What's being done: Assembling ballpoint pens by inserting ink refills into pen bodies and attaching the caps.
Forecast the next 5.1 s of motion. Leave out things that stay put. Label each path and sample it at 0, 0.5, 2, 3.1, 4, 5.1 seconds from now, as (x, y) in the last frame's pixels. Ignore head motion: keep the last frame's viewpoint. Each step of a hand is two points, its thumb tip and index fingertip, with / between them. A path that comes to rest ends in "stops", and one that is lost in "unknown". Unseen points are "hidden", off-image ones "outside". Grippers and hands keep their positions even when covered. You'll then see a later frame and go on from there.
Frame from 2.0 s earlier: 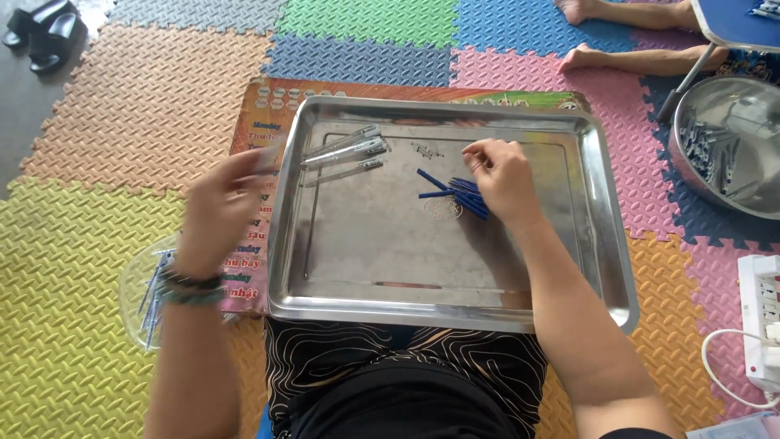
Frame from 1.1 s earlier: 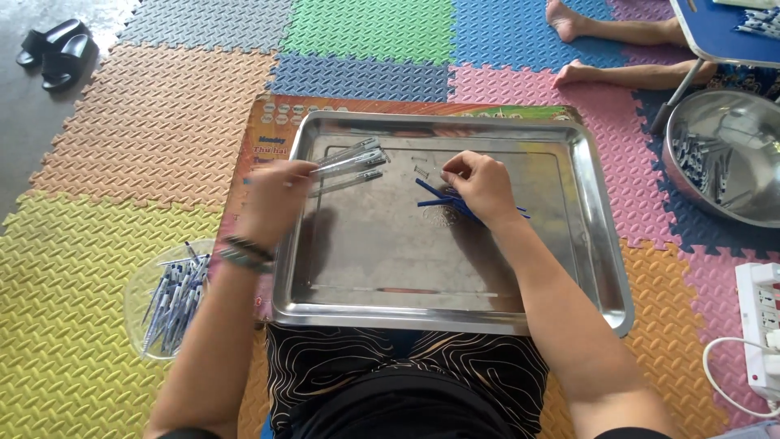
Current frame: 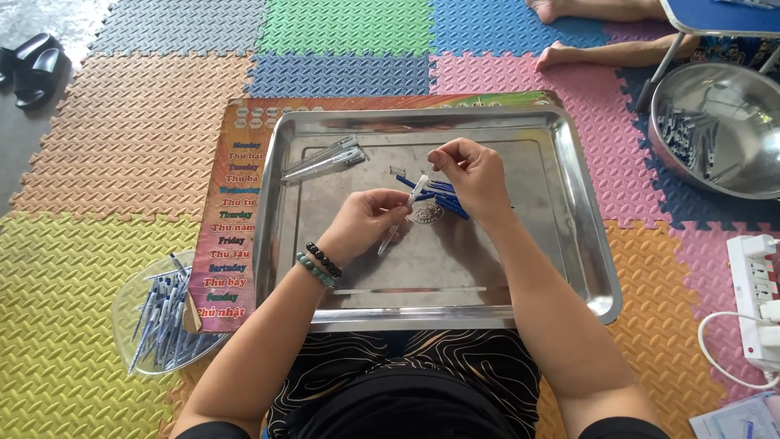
clear pen barrel with white grip: (405, 211) (405, 211) (392, 212) (389, 210) (382, 204) (393, 206)
left hand: (405, 213)/(408, 200) (406, 214)/(409, 202) (395, 210)/(402, 194) (391, 209)/(400, 191) (384, 203)/(392, 180) (396, 209)/(405, 188)
right hand: (429, 151)/(433, 162) (429, 155)/(429, 163) (453, 158)/(453, 156) (421, 164)/(414, 131) (429, 170)/(430, 169) (433, 158)/(436, 145)

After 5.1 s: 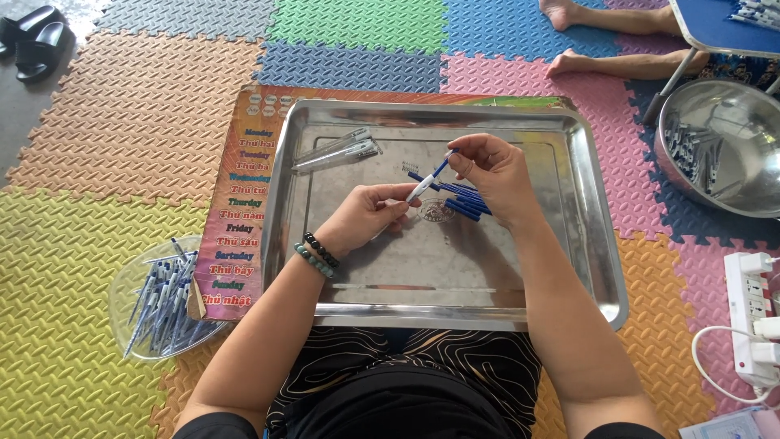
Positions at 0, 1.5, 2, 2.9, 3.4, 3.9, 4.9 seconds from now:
clear pen barrel with white grip: (405, 202) (406, 196) (408, 198) (409, 199) (246, 170) (223, 216) (175, 311)
left hand: (407, 206)/(417, 186) (403, 201)/(412, 183) (405, 203)/(414, 185) (406, 205)/(416, 188) (268, 209)/(277, 186) (200, 192)/(200, 165) (330, 151)/(338, 135)
right hand: (448, 156)/(452, 144) (436, 168)/(435, 178) (438, 162)/(441, 188) (436, 161)/(450, 195) (438, 154)/(440, 159) (450, 158)/(449, 146) (477, 174)/(472, 164)

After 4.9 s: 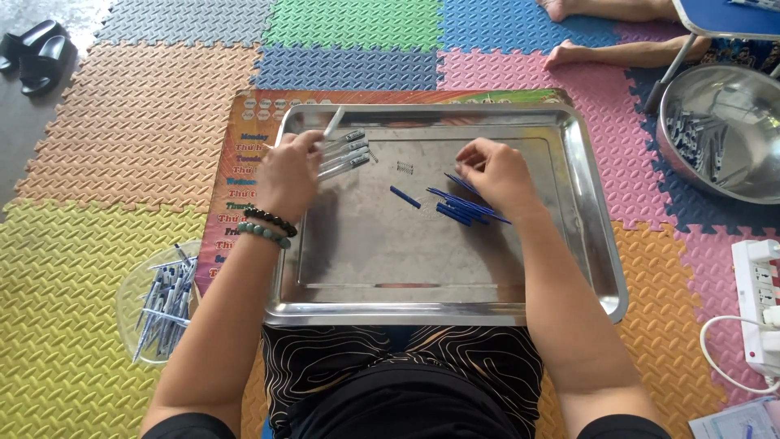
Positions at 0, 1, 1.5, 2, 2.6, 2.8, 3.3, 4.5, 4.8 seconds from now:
clear pen barrel with white grip: (322, 137) (398, 202) (395, 202) (396, 201) (399, 205) (396, 204) (372, 178) (399, 205) (399, 204)
thin blue ink refill: (463, 187) (463, 187) (464, 186) (445, 163) (443, 158) hidden hidden hidden hidden
blue pen cap: (405, 198) (405, 198) (405, 198) (405, 198) (405, 198) (405, 198) (383, 214) (422, 168) (419, 168)
left hand: (316, 156)/(323, 139) (392, 215)/(400, 193) (390, 213)/(398, 196) (392, 213)/(399, 196) (395, 217)/(403, 200) (392, 217)/(402, 199) (371, 188)/(373, 167) (393, 217)/(404, 196) (393, 215)/(404, 193)
right hand: (463, 173)/(458, 162) (445, 162)/(445, 157) (468, 189)/(473, 188) (452, 161)/(449, 158) (426, 172)/(427, 167) (418, 166)/(404, 143) (402, 215)/(406, 207) (439, 153)/(444, 144) (440, 155)/(443, 145)

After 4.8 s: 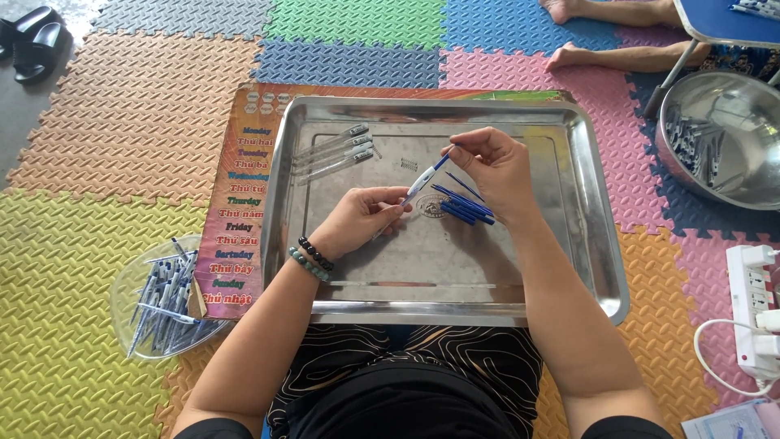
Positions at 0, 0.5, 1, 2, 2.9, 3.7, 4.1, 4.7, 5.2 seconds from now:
clear pen barrel with white grip: (406, 200) (407, 199) (406, 196) (405, 196) (162, 256) hidden hidden hidden hidden
clear pen barrel with white grip: (336, 166) (336, 166) (336, 166) (336, 166) (336, 166) (339, 170) (388, 173) (405, 188) (401, 177)
small metal spring: hidden hidden hidden hidden hidden (476, 135) (469, 136) (444, 157) hidden
left hand: (399, 211)/(411, 189) (401, 210)/(411, 188) (397, 210)/(409, 191) (398, 209)/(407, 194) (148, 281)/(155, 269) (329, 179)/(332, 168) (378, 185)/(389, 170) (398, 199)/(406, 182) (398, 195)/(398, 175)
right hand: (450, 152)/(453, 141) (444, 160)/(444, 152) (441, 167)/(435, 164) (438, 168)/(433, 164) (418, 171)/(422, 168) (476, 137)/(477, 139) (468, 136)/(473, 138) (446, 151)/(448, 152) (468, 179)/(465, 174)

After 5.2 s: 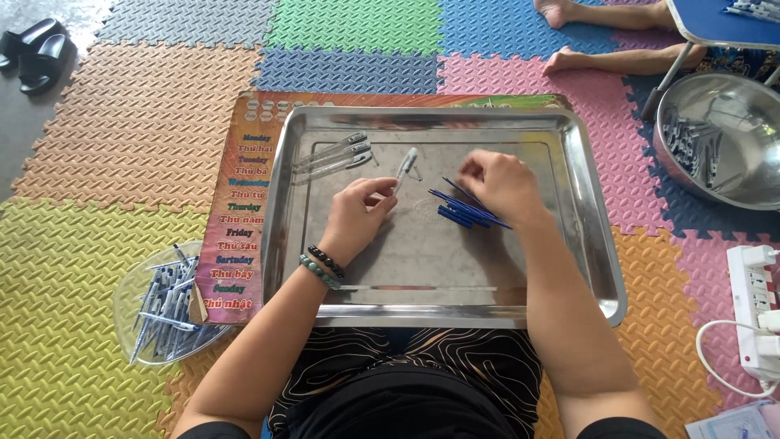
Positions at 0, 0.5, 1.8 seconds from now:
thin blue ink refill: (463, 193) (454, 151) hidden
right hand: (464, 182)/(462, 177) (458, 149)/(457, 147) (456, 216)/(458, 212)

